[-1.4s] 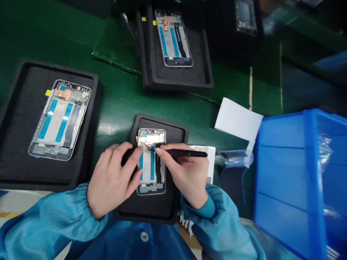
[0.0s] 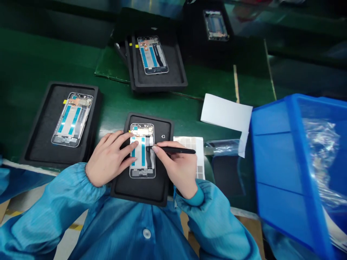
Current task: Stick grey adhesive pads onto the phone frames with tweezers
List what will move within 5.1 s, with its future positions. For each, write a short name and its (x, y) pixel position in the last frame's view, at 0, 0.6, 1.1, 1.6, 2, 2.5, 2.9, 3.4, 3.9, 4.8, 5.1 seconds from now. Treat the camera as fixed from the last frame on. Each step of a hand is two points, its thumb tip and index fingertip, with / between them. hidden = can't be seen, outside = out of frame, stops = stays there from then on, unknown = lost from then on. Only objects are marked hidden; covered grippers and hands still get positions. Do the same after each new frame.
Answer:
black tweezers: (173, 149) (212, 177) (298, 221) (305, 203) (299, 200) (301, 197) (297, 192) (168, 131) (163, 130) (163, 131) (178, 137)
left hand: (135, 156)/(139, 143) (133, 158)/(137, 146) (232, 162)/(241, 148) (245, 167)/(232, 161) (250, 172)/(233, 163) (246, 166)/(226, 157) (202, 153)/(200, 139) (134, 152)/(135, 142) (135, 149)/(136, 136) (136, 149)/(138, 135) (136, 150)/(142, 135)
right hand: (155, 147)/(156, 144) (186, 169)/(188, 167) (268, 199)/(272, 199) (271, 184)/(285, 184) (267, 182)/(280, 183) (276, 181)/(278, 181) (261, 170)/(261, 172) (148, 130)/(152, 132) (147, 130)/(150, 131) (146, 131)/(149, 132) (158, 134)/(161, 134)

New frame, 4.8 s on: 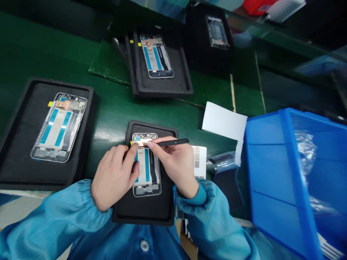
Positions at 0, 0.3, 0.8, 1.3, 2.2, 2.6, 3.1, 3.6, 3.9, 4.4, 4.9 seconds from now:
black tweezers: (167, 143) (186, 153) (201, 201) (217, 208) (249, 219) (274, 192) (219, 196) (303, 254) outside outside (327, 247)
black foam tray with phone frame: (146, 172) (146, 172) (143, 171) (37, 129) (34, 132) stops
black foam tray with phone frame: (161, 63) (161, 63) (161, 63) (161, 63) (161, 66) (139, 160) (133, 156) (155, 149) stops
black foam tray with phone frame: hidden hidden hidden hidden (133, 60) (168, 163) hidden hidden hidden hidden hidden
left hand: (135, 162)/(138, 145) (136, 163)/(143, 146) (121, 160)/(119, 155) outside (142, 76)/(142, 82) (115, 184)/(114, 180) (115, 188)/(115, 177) (232, 187)/(234, 169) (235, 181)/(242, 160) (259, 191)/(249, 184) (263, 197)/(245, 190)
right hand: (148, 142)/(151, 143) (164, 148)/(167, 147) (180, 196)/(180, 190) (198, 205)/(193, 196) (234, 216)/(221, 203) (267, 186)/(244, 175) (220, 190)/(203, 182) (278, 236)/(272, 227) (298, 242)/(295, 237) (325, 247)/(344, 255) (288, 219)/(314, 229)

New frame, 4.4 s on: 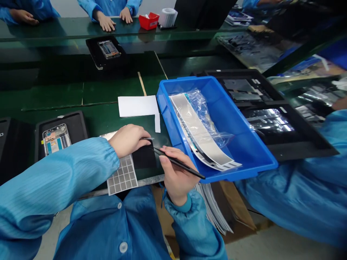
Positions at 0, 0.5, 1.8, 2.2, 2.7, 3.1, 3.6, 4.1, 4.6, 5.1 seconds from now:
black tweezers: (178, 162) (170, 155) (169, 152) (174, 146) (90, 129) (57, 120) (61, 122) (63, 122) (62, 124) (135, 153)
left hand: (150, 142)/(150, 141) (148, 143)/(147, 145) (146, 142)/(145, 144) (146, 139)/(142, 137) (32, 144)/(38, 138) (47, 148)/(47, 137) (49, 148)/(48, 137) (49, 148)/(49, 138) (51, 148)/(55, 136) (72, 181)/(82, 166)
right hand: (162, 154)/(165, 153) (156, 150)/(160, 147) (156, 147)/(159, 146) (158, 140)/(163, 139) (75, 130)/(83, 132) (39, 126)/(54, 128) (47, 128)/(56, 129) (48, 129)/(57, 130) (49, 129)/(56, 130) (124, 153)/(127, 151)

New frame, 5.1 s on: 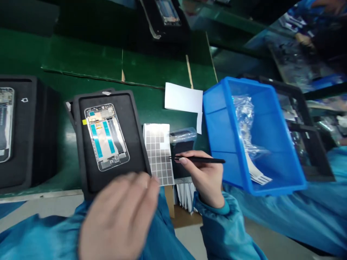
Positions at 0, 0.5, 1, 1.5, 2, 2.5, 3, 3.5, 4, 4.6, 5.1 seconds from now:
black tweezers: (198, 160) (193, 154) (193, 155) (194, 154) (211, 158) (184, 175) (147, 162) (123, 116) (118, 113) (119, 114) (124, 114)
grey adhesive pad: hidden hidden hidden hidden (177, 154) (140, 178) (114, 169) (98, 124) (95, 125) (97, 125) (98, 125)
left hand: (143, 187)/(152, 171) (166, 171)/(166, 154) (166, 172)/(167, 154) (166, 172)/(167, 153) (165, 175)/(168, 158) (132, 176)/(133, 177) (105, 168)/(108, 173) (88, 142)/(87, 130) (92, 140)/(89, 127) (93, 141)/(89, 127) (96, 141)/(100, 124)
right hand: (179, 155)/(182, 153) (177, 151)/(179, 149) (178, 152)/(179, 149) (178, 151)/(179, 149) (190, 154)/(194, 152) (157, 175)/(164, 170) (125, 168)/(130, 160) (100, 121)/(109, 122) (95, 117)/(106, 118) (98, 118)/(106, 120) (102, 118)/(110, 118)

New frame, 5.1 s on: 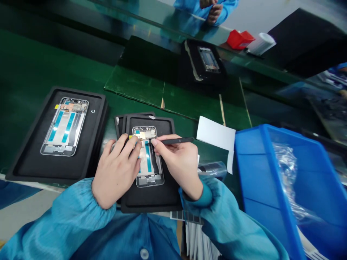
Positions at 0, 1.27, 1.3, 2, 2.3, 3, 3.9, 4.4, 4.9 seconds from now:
black tweezers: (172, 141) (228, 223) (231, 224) (234, 204) (222, 197) (221, 195) (250, 224) (213, 204) (174, 142)
black foam tray with phone frame: (151, 163) (86, 135) (74, 131) (57, 131) stops
black foam tray with phone frame: (126, 124) (126, 124) (126, 124) (126, 124) (126, 124) (126, 124) (126, 124) (126, 124) (146, 158)
grey adhesive pad: hidden hidden hidden hidden hidden hidden (201, 205) (174, 194) (144, 145)
left hand: (139, 158)/(144, 143) (56, 138)/(49, 120) (40, 131)/(33, 115) (195, 193)/(200, 184) (186, 191)/(194, 176) (186, 191)/(194, 176) (199, 200)/(199, 203) (169, 189)/(169, 187) (126, 178)/(126, 156)
right hand: (152, 140)/(155, 140) (204, 215)/(202, 207) (205, 215)/(203, 207) (218, 196)/(216, 192) (207, 191)/(208, 188) (206, 189)/(206, 186) (219, 211)/(225, 207) (187, 195)/(190, 195) (154, 139)/(156, 141)

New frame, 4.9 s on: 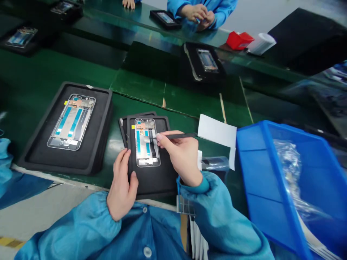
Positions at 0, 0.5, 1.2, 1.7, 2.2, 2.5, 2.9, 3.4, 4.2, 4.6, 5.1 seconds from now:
black tweezers: (175, 136) (166, 128) (165, 128) (166, 129) (165, 129) (170, 129) (206, 152) (271, 223) (285, 210) (280, 206) (305, 212)
grey adhesive pad: (147, 140) (143, 132) (143, 131) (144, 132) (144, 132) hidden hidden hidden hidden hidden hidden
left hand: (131, 171)/(130, 150) (140, 148)/(138, 129) (140, 149)/(138, 129) (139, 149)/(137, 130) (141, 146)/(143, 132) (145, 147)/(145, 133) (144, 151)/(146, 137) (162, 162)/(168, 151) (229, 175)/(226, 172) (230, 176)/(223, 175) (229, 177)/(225, 165)
right hand: (157, 134)/(159, 136) (150, 127)/(153, 129) (150, 127)/(152, 129) (150, 127)/(152, 130) (150, 129)/(151, 131) (153, 127)/(155, 129) (181, 146)/(183, 145) (245, 207)/(246, 206) (262, 196)/(263, 193) (257, 192)/(260, 190) (270, 192)/(274, 192)

